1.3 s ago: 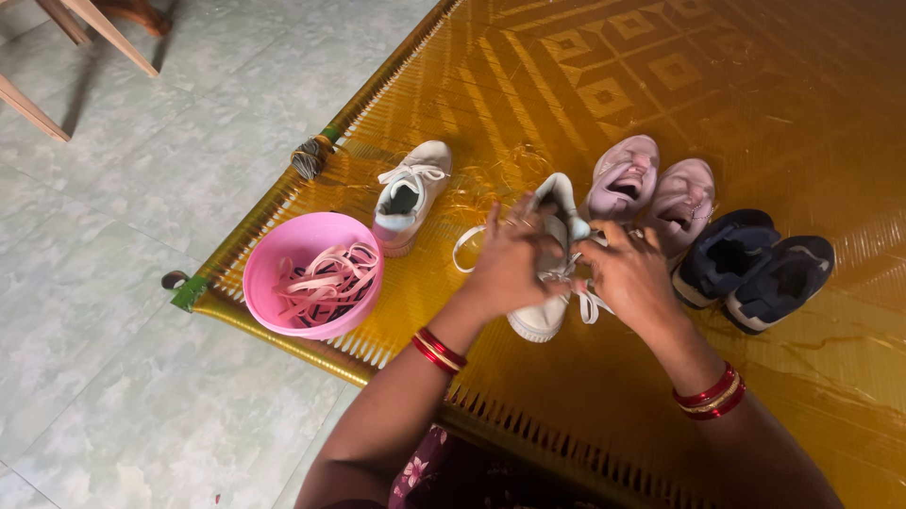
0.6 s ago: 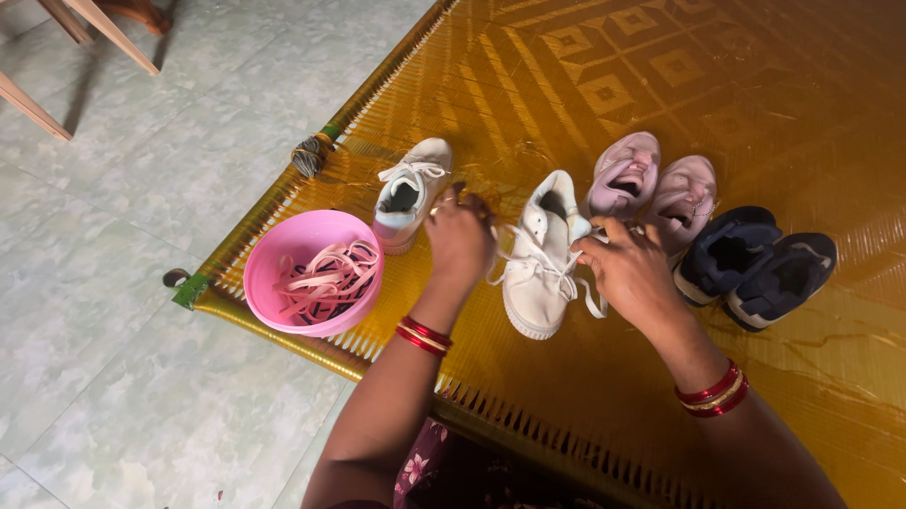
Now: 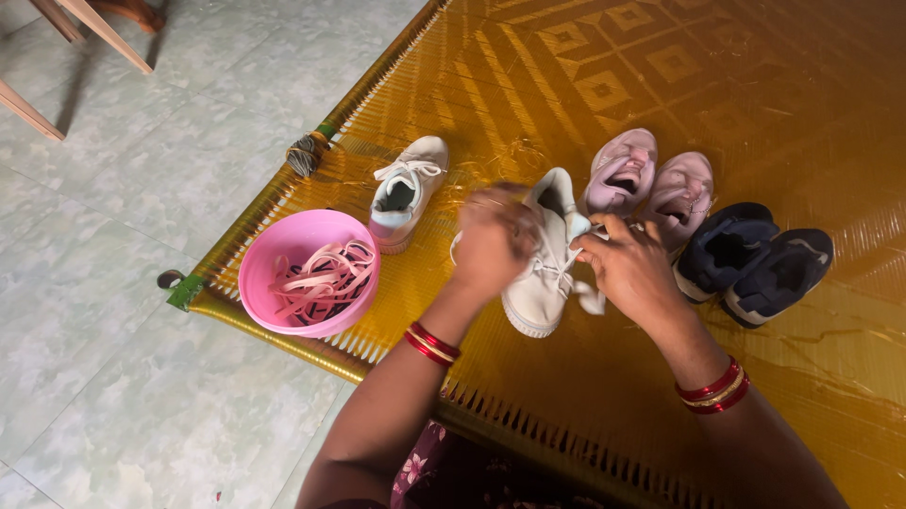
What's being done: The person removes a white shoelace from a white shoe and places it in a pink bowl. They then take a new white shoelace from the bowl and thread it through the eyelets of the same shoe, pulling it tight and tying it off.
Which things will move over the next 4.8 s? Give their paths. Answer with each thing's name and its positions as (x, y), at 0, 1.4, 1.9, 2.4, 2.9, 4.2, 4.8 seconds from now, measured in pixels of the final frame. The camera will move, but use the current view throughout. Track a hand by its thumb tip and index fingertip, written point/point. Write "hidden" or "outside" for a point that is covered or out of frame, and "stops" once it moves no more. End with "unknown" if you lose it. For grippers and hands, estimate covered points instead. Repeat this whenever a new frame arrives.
white shoelace: (548, 270) (553, 274) (518, 266) (507, 275) (551, 272) (566, 275) (614, 284)
left hand: (527, 239)/(533, 226) (543, 261)/(548, 261) (509, 219)/(510, 211) (489, 221)/(497, 192) (528, 259)/(538, 258) (520, 256)/(535, 253) (533, 264)/(548, 250)
right hand: (583, 259)/(578, 247) (585, 259)/(579, 249) (589, 273)/(575, 251) (542, 275)/(548, 268) (583, 252)/(579, 249) (626, 237)/(636, 232) (613, 267)/(620, 254)

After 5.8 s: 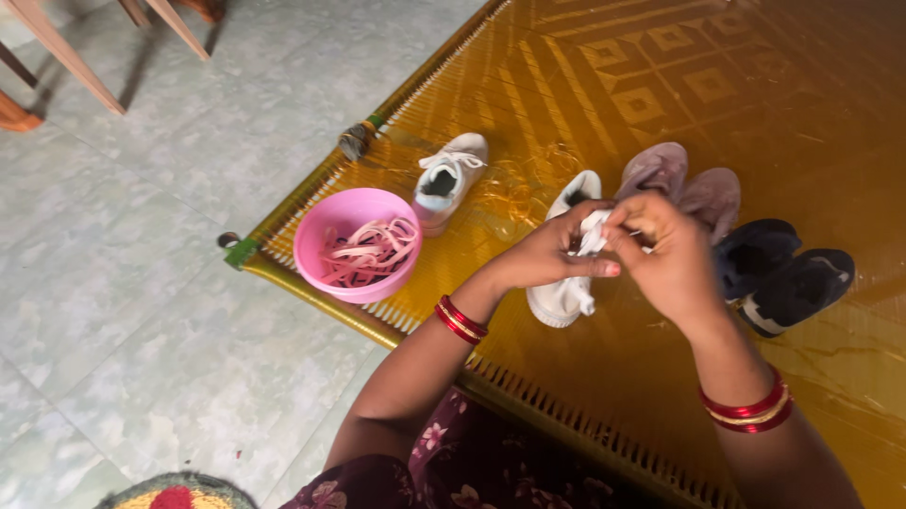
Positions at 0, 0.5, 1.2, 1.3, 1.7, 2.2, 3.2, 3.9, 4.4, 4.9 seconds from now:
white sneaker: (565, 254) (565, 254) (565, 254) (565, 254) (578, 251) (583, 199) (591, 169) (609, 166) stops
white sneaker: (449, 181) (449, 181) (449, 181) (449, 181) (469, 161) (469, 158) (544, 191) (635, 240) (617, 272) (614, 279)
white shoelace: (590, 247) (501, 154) (350, 235) stops
white shoelace: (450, 160) (450, 160) (450, 160) (450, 160) (450, 160) (463, 148) (543, 183) (632, 229) (621, 262) (615, 265)
left hand: (613, 271)/(623, 213) (452, 146)/(469, 131) (407, 186)/(409, 165) (443, 188)/(448, 171) (473, 187)/(465, 177) (474, 179)/(467, 174) (556, 218)/(555, 209) (572, 264)/(585, 250) (552, 260)/(575, 253) (599, 265)/(591, 245)
right hand: (608, 232)/(614, 221) (517, 192)/(522, 176) (578, 210)/(558, 197) (597, 208)/(583, 201) (633, 247)/(605, 211) (634, 179)/(629, 171) (613, 173)/(619, 170) (703, 200)/(693, 204) (647, 253)/(652, 253) (619, 286)/(624, 282)

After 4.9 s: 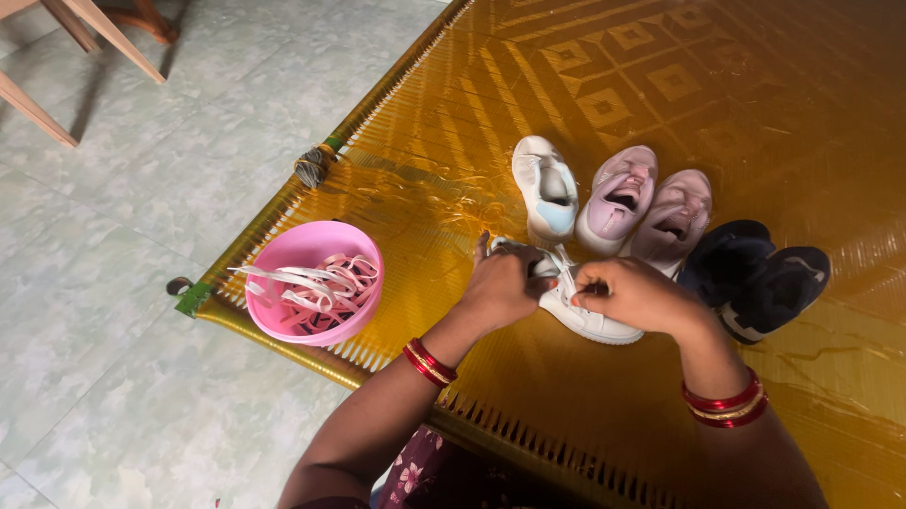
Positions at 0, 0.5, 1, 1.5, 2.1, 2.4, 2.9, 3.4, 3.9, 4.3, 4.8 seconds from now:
white shoelace: (569, 281) (581, 266) (577, 268) (551, 260) (556, 266) (558, 263) (539, 262) (552, 263) (561, 267) (549, 276) (554, 277)
left hand: (553, 283)/(544, 262) (534, 272)/(529, 254) (548, 275)/(539, 236) (499, 232)/(490, 212) (539, 261)/(531, 244) (541, 262)/(537, 249) (471, 236)/(482, 228) (507, 228)/(512, 236) (531, 277)/(541, 258) (525, 275)/(537, 269) (522, 275)/(535, 267)
right hand: (575, 303)/(581, 297) (730, 263)/(730, 258) (638, 287)/(644, 278) (577, 255)/(568, 250) (559, 261)/(555, 249) (569, 257)/(569, 244) (572, 251)/(572, 243) (611, 223)/(607, 209) (597, 245)/(593, 229) (564, 272)/(545, 260) (572, 255)/(552, 244)

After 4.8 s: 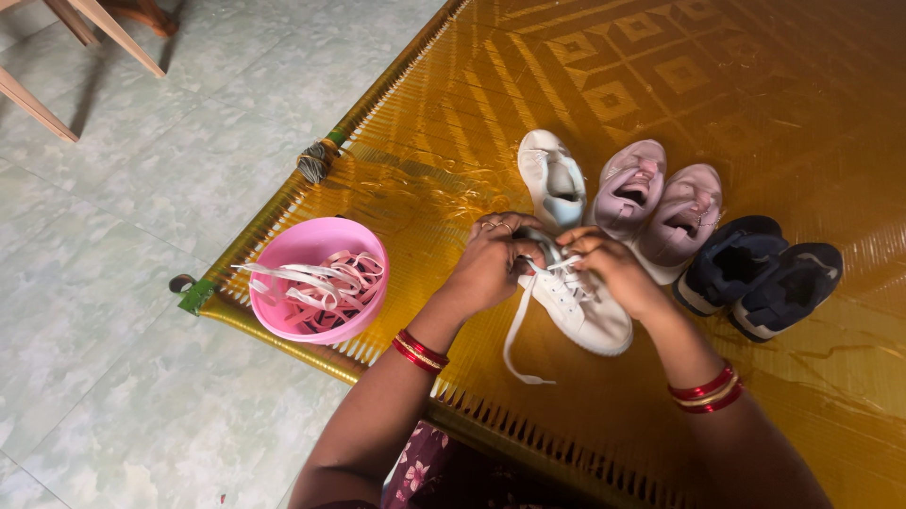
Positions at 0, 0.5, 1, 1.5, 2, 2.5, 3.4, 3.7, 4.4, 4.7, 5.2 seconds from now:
white sneaker: (573, 294) (573, 299) (564, 297) (569, 295) (551, 303) (541, 310) (539, 310) (555, 292) (549, 313) (560, 304) (552, 300)
white shoelace: (559, 277) (592, 261) (591, 275) (570, 282) (557, 284) (544, 298) (545, 301) (546, 276) (548, 304) stops
left hand: (527, 275)/(540, 267) (527, 275)/(540, 268) (527, 276)/(537, 262) (559, 282)/(547, 253) (537, 260)/(543, 256) (541, 271)/(541, 262) (541, 277)/(545, 272) (461, 200)/(459, 193) (534, 268)/(541, 260) (540, 277)/(546, 260) (533, 262)/(538, 251)
right hand: (578, 255)/(558, 244) (684, 203)/(675, 198) (652, 272)/(671, 259) (573, 256)/(564, 241) (571, 263)/(566, 255) (569, 275)/(568, 267) (563, 275)/(563, 270) (596, 265)/(591, 254) (581, 276)/(573, 268) (576, 265)/(570, 254) (557, 285)/(559, 278)

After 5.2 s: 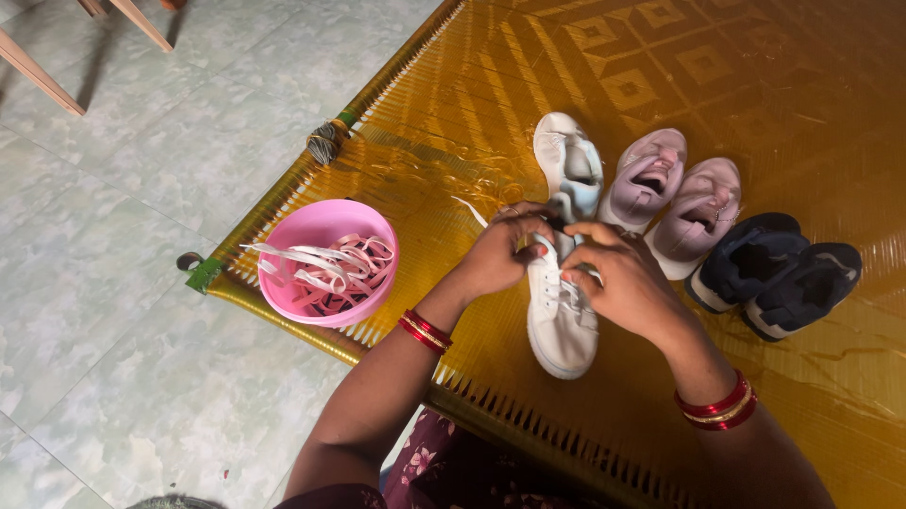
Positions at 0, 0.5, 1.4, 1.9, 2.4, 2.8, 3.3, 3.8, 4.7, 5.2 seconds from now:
white shoelace: (565, 294) (560, 279) (571, 285) (553, 273) (564, 290) (553, 272) (561, 289) (544, 274) (533, 281) (564, 297)
left hand: (544, 255)/(550, 244) (534, 254)/(547, 236) (561, 278)/(565, 268) (538, 249)/(535, 247) (562, 275)/(564, 260) (530, 230)/(530, 227) (550, 278)/(561, 264) (502, 212)/(497, 186) (512, 241)/(511, 259) (544, 263)/(567, 250)
right hand: (568, 279)/(570, 272) (585, 251)/(586, 244) (588, 258)/(579, 248) (596, 255)/(585, 247) (600, 264)/(576, 251) (594, 261)/(582, 251) (585, 265)/(576, 252) (589, 259)/(581, 249) (596, 261)/(582, 251) (564, 285)/(569, 276)

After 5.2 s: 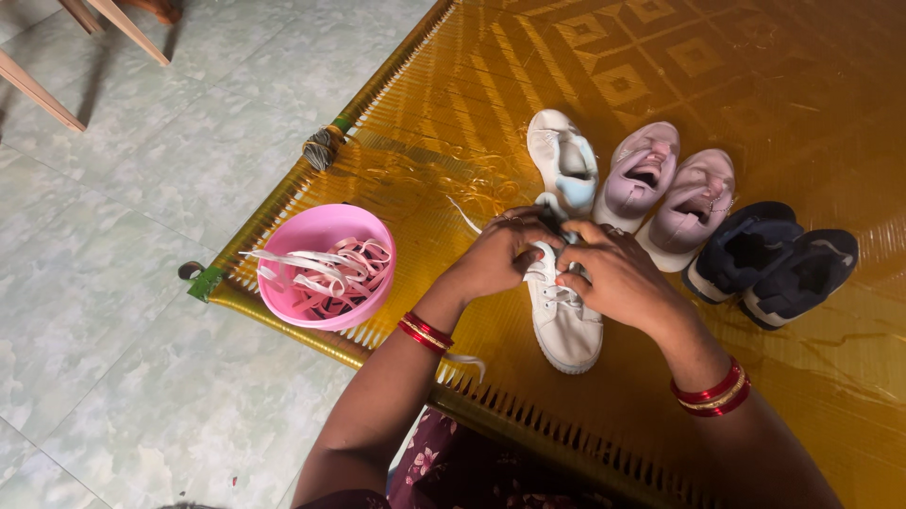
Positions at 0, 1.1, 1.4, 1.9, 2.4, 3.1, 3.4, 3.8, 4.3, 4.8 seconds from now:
white sneaker: (563, 291) (563, 269) (565, 266) (564, 267) (557, 269) (547, 264) stops
white shoelace: (561, 293) (565, 250) (569, 255) (572, 247) (540, 272) (558, 267) (552, 272) (552, 271) (553, 259) (528, 270)
left hand: (540, 259)/(561, 245) (529, 252)/(544, 240) (531, 248)/(540, 234) (524, 252)/(539, 239) (524, 252)/(537, 240) (518, 243)/(536, 226) (526, 256)/(541, 243) (528, 256)/(534, 248) stops
right hand: (560, 281)/(564, 271) (601, 228)/(607, 217) (607, 241)/(597, 212) (619, 216)/(627, 205) (557, 253)/(555, 245) (581, 253)/(571, 243) (554, 261)/(551, 246) (546, 266)/(545, 255) (586, 244)/(586, 236) (551, 259)/(552, 251)

